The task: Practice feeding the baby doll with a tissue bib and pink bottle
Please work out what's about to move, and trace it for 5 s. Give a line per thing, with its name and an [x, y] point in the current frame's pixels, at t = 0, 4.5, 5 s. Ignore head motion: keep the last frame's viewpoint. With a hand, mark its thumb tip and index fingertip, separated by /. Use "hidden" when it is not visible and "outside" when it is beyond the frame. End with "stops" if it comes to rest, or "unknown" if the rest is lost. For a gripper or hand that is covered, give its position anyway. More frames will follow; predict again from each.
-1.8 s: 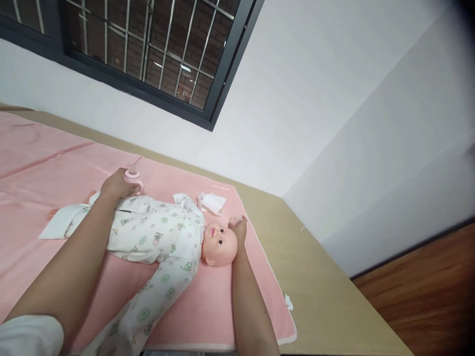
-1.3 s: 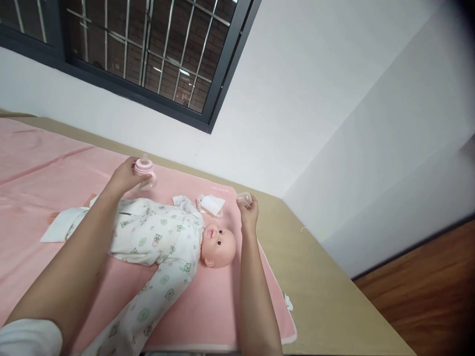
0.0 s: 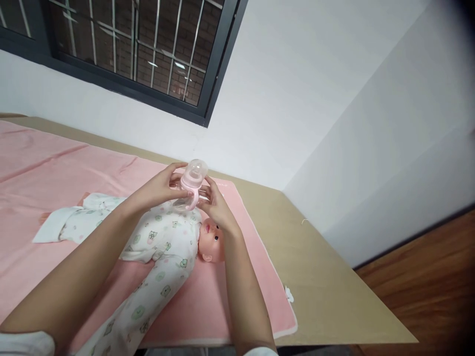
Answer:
pink baby bottle: [190, 188] [253, 200] [216, 186]
clear bottle cap: [197, 170] [257, 193] [229, 170]
right hand: [191, 199]/[202, 172] [246, 203]/[258, 198] [216, 190]/[235, 169]

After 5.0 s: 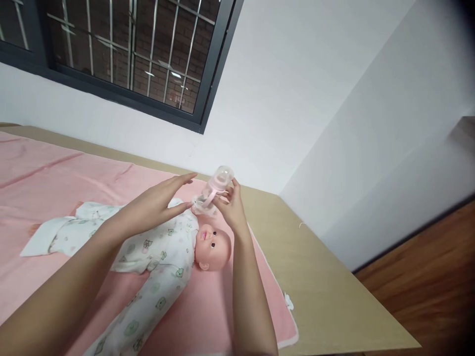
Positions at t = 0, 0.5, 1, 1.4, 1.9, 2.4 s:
pink baby bottle: [212, 192] [185, 199] [180, 197] [175, 189] [136, 182] [128, 188]
clear bottle cap: [223, 176] [192, 182] [195, 188] [219, 186] [233, 217] [231, 221]
left hand: [192, 202]/[196, 175] [187, 209]/[196, 181] [179, 206]/[192, 186] [166, 198]/[181, 175] [143, 183]/[136, 172] [136, 191]/[121, 178]
right hand: [211, 196]/[230, 175] [177, 211]/[195, 178] [185, 209]/[204, 174] [214, 190]/[227, 171] [232, 218]/[236, 210] [236, 215]/[241, 214]

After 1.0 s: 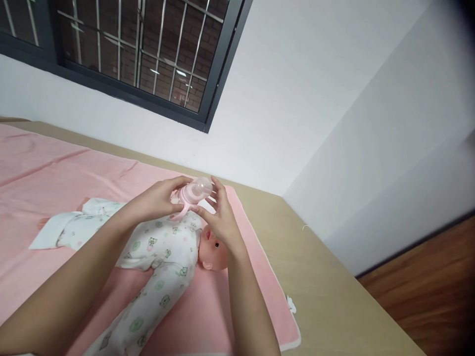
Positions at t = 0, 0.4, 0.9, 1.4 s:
pink baby bottle: [186, 196] [180, 188] [141, 179] [133, 185]
clear bottle cap: [201, 188] [225, 186] [236, 217] [234, 221]
left hand: [185, 206]/[198, 185] [171, 197]/[187, 174] [148, 181]/[142, 169] [141, 189]/[127, 175]
right hand: [191, 209]/[210, 174] [221, 190]/[234, 172] [235, 218]/[239, 210] [239, 216]/[244, 215]

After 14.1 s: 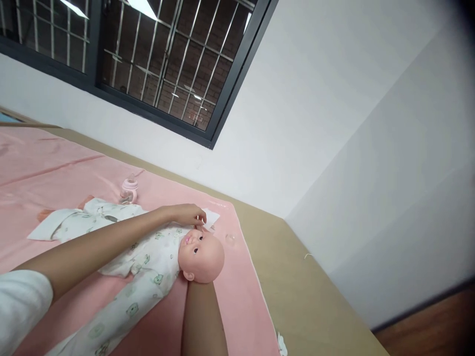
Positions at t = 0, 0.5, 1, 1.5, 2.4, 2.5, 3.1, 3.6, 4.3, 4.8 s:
baby doll in white pajamas: hidden [144, 256] [145, 260] [149, 259] [135, 222] stops
white tissue: [211, 217] [211, 217] [211, 217] [211, 217] [217, 224] [210, 219] [188, 223] [175, 230] [179, 254] [179, 250]
left hand: [203, 225]/[205, 227] [216, 241]/[203, 243] [216, 245]/[214, 252] [208, 238]/[207, 243] [198, 213]/[202, 205] [199, 214]/[204, 201] [190, 220]/[184, 220] [187, 220]/[183, 221] [191, 244]/[185, 242] [187, 240]/[185, 239]

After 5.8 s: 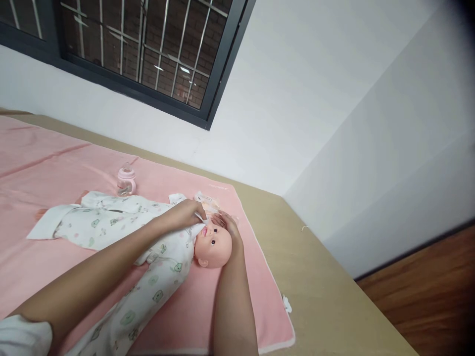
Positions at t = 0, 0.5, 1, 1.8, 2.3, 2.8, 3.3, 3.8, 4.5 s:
white tissue: [195, 229] [196, 228] [195, 233] [195, 231] [191, 239] [190, 239] [193, 231] [196, 229] [196, 236]
left hand: [200, 219]/[205, 222] [201, 220]/[206, 224] [201, 225]/[207, 227] [200, 221]/[205, 221] [200, 234]/[195, 232] [195, 230]/[195, 230] [195, 224]/[202, 224] [200, 222]/[205, 222] [203, 229]/[206, 229]

